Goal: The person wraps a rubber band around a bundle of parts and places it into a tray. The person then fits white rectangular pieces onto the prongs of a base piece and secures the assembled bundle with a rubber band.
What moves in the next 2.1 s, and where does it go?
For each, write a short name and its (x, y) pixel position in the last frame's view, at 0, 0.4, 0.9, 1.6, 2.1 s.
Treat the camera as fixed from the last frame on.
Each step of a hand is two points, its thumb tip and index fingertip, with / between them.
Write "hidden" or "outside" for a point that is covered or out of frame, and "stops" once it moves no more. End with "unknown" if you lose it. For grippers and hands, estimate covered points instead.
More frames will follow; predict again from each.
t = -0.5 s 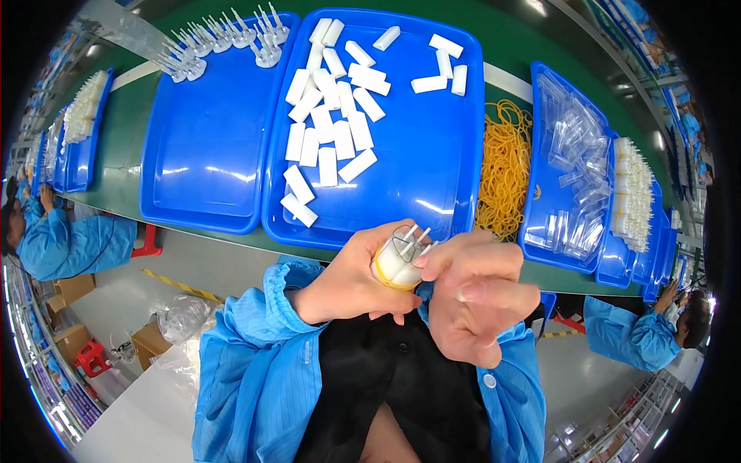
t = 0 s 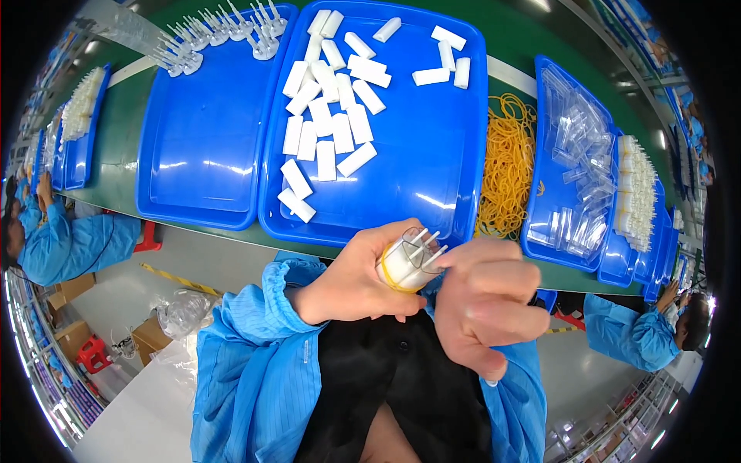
rubber-banded bundle of white parts: (408, 262) (408, 258) (439, 269) (408, 261) (400, 259)
left hand: (422, 309)/(433, 262) (428, 293)/(427, 231) (418, 315)/(424, 242) (406, 314)/(422, 210) (397, 318)/(398, 203)
right hand: (503, 386)/(486, 309) (434, 297)/(451, 217) (455, 302)/(462, 236) (427, 275)/(442, 195) (406, 317)/(439, 220)

